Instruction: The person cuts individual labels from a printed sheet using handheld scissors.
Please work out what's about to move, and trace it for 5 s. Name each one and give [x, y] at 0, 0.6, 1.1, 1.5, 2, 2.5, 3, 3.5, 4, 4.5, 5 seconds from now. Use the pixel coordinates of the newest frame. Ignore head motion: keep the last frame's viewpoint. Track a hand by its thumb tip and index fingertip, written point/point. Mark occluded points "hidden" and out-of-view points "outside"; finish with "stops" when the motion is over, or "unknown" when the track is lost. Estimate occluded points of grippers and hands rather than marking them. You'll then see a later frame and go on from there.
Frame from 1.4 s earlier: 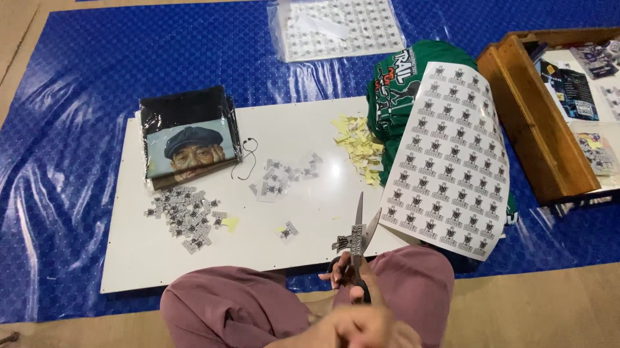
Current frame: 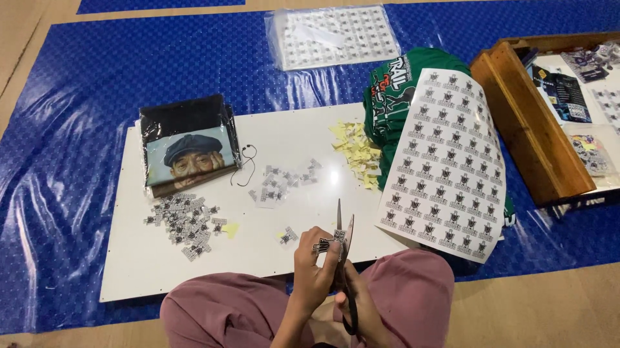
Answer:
black-handled scissors: [343, 263] [342, 263] [342, 260] [334, 257] [334, 257] [332, 253] [333, 256] stops
small black-and-white printed label: [331, 243] [331, 242] [331, 239] [323, 235] [323, 234] [319, 234] [322, 241] [324, 245] stops
left hand: [339, 243]/[337, 252] [338, 242]/[334, 251] [339, 240]/[333, 248] [331, 237]/[327, 242] [331, 238]/[328, 243] [326, 234]/[326, 243] [330, 240]/[328, 245] [332, 242]/[332, 248] [331, 244]/[331, 248] [332, 245]/[331, 252] [329, 249]/[332, 252]
right hand: [337, 296]/[324, 258] [341, 297]/[325, 256] [341, 293]/[324, 253] [338, 292]/[317, 252] [337, 288]/[314, 255] [348, 293]/[319, 242] [346, 299]/[319, 244] [346, 301]/[316, 248] stops

